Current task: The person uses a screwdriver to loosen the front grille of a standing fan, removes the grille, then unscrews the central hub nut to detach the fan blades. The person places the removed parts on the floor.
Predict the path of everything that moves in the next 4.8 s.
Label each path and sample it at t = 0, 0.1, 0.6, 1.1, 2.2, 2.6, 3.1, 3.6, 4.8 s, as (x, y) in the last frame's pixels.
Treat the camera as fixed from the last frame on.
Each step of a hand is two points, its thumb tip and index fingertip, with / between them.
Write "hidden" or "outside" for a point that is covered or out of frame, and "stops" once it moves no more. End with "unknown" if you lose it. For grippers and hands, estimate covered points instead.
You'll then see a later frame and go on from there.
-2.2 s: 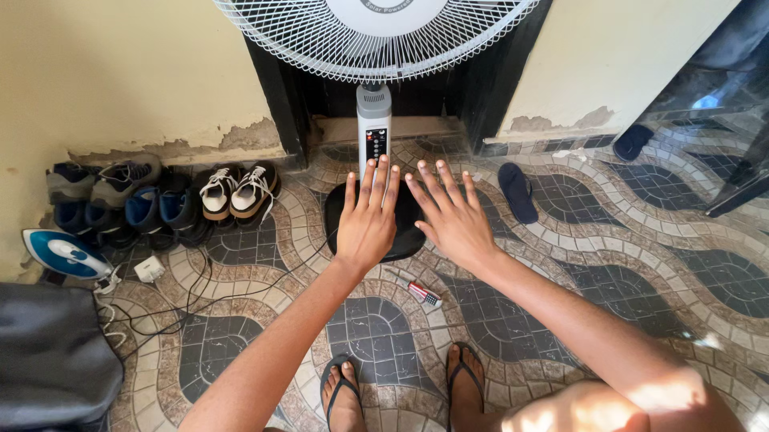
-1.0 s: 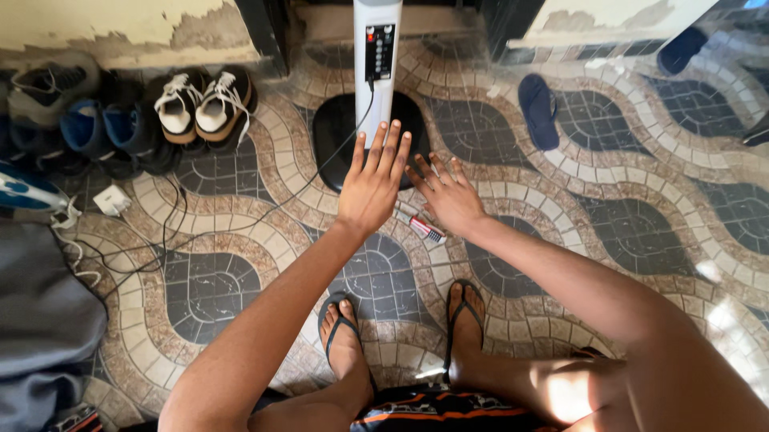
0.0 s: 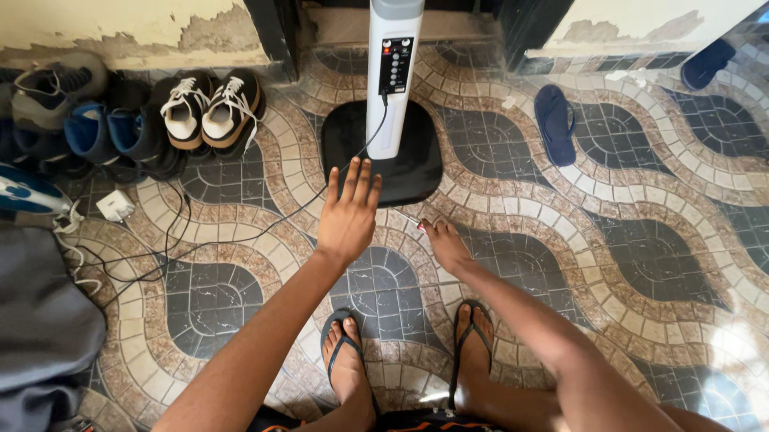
screwdriver with flag-pattern handle: (422, 224) (422, 217) (486, 128) (548, 6) outside outside outside outside outside
left hand: (364, 209)/(374, 175) (362, 209)/(371, 175) (361, 189)/(363, 159) (369, 66)/(358, 24) outside outside outside outside outside
right hand: (441, 244)/(425, 220) (442, 240)/(430, 213) (501, 150)/(500, 125) (562, 35)/(576, 1) outside outside outside outside outside

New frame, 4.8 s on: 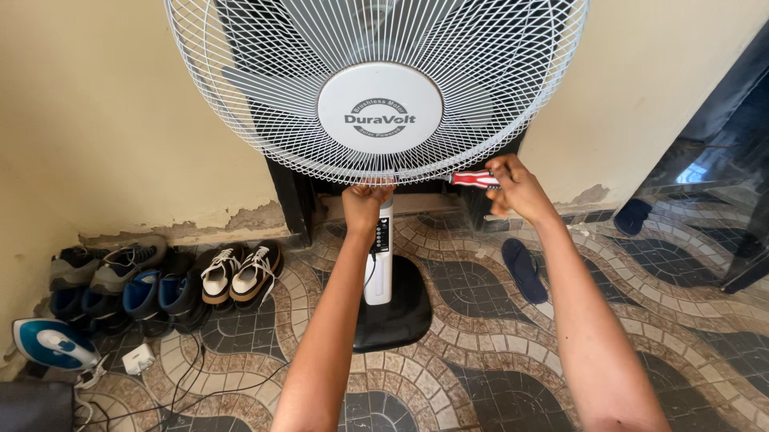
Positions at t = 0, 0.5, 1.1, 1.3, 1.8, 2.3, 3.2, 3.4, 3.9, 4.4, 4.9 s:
right hand: (495, 166)/(491, 171) (481, 183)/(487, 164) (479, 180)/(477, 157) (477, 191)/(484, 176) (480, 168)/(487, 147) (484, 166)/(483, 158) (493, 160)/(494, 142) (501, 151)/(499, 152) (496, 155)/(492, 149) (486, 171)/(489, 149) (483, 164)/(482, 162)

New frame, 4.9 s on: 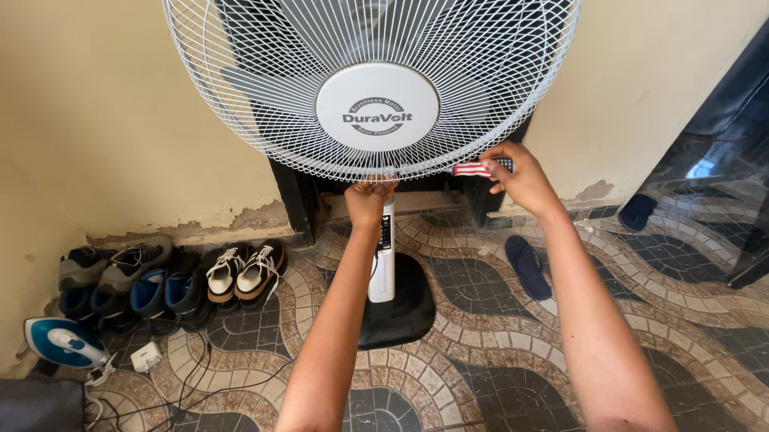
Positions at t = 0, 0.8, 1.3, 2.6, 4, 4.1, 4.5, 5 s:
left hand: (384, 185)/(389, 179) (384, 174)/(391, 178) stops
right hand: (485, 161)/(483, 159) (483, 171)/(480, 162) (492, 150)/(488, 156) (489, 158)/(490, 161) (493, 169)/(490, 154) (494, 170)/(490, 155) (493, 164)/(490, 150) (501, 149)/(496, 148)

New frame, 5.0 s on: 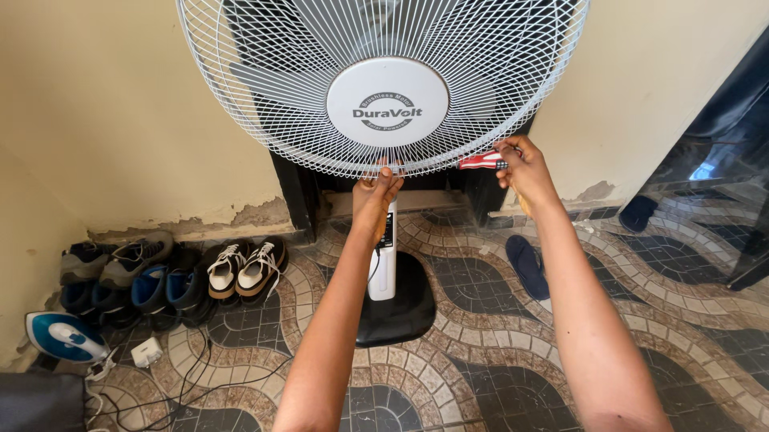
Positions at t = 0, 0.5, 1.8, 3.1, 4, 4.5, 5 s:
screwdriver with flag-pattern handle: (464, 162) (461, 168) (473, 189) (489, 179) (468, 169) (462, 167) (463, 165)
left hand: (387, 167)/(389, 165) (386, 168)/(389, 165) (332, 163)/(290, 161) (297, 143)/(251, 131) (369, 165)/(342, 155) stops
right hand: (503, 148)/(498, 147) (499, 150)/(505, 150) (494, 156)/(507, 129) (501, 127)/(523, 101) (497, 155)/(505, 155) (493, 153)/(499, 156) (490, 155)/(497, 148)

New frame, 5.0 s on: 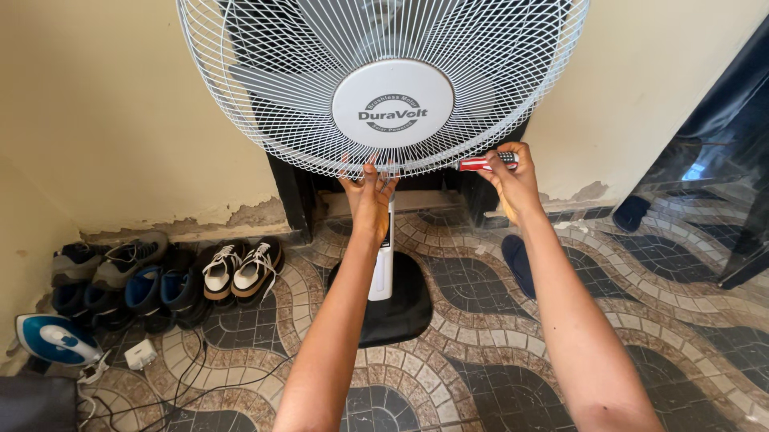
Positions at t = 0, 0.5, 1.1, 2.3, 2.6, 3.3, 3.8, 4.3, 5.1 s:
screwdriver with flag-pattern handle: (464, 164) (464, 164) (462, 163) (461, 162) (461, 162) (489, 176) (520, 174) (502, 167) (509, 165)
left hand: (367, 168)/(341, 155) (368, 166)/(343, 155) (369, 166)/(341, 157) (352, 158)/(311, 156) (353, 161)/(311, 157) (346, 162)/(313, 153) (293, 126)/(206, 110) (288, 126)/(203, 106) (276, 123)/(206, 99)
right hand: (491, 155)/(498, 148) (498, 153)/(499, 153) (505, 145)/(499, 148) (491, 149)/(492, 145) (491, 152)/(499, 144) (522, 166)/(533, 154) (520, 112)/(551, 59) (504, 106)/(540, 61) (509, 109)/(551, 64)

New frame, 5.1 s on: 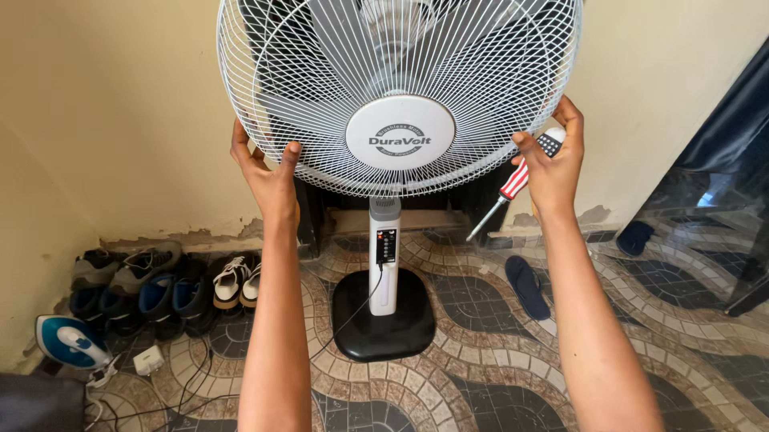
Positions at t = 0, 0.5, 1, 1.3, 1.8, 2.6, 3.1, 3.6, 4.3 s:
screwdriver with flag-pattern handle: (514, 184) (510, 186) (491, 193) (472, 186) (462, 185) (463, 187) (460, 189) (463, 179) (468, 180)
left hand: (304, 139)/(243, 116) (326, 154)/(239, 124) (360, 178)/(314, 168) (365, 179)/(327, 168) stops
right hand: (514, 133)/(553, 95) (520, 126)/(553, 90) (520, 174)/(531, 178) (498, 173)/(512, 175) (487, 174)/(499, 173) (487, 175)/(498, 172) (485, 178)/(488, 183) (494, 175)/(503, 160) (495, 181)/(507, 162)

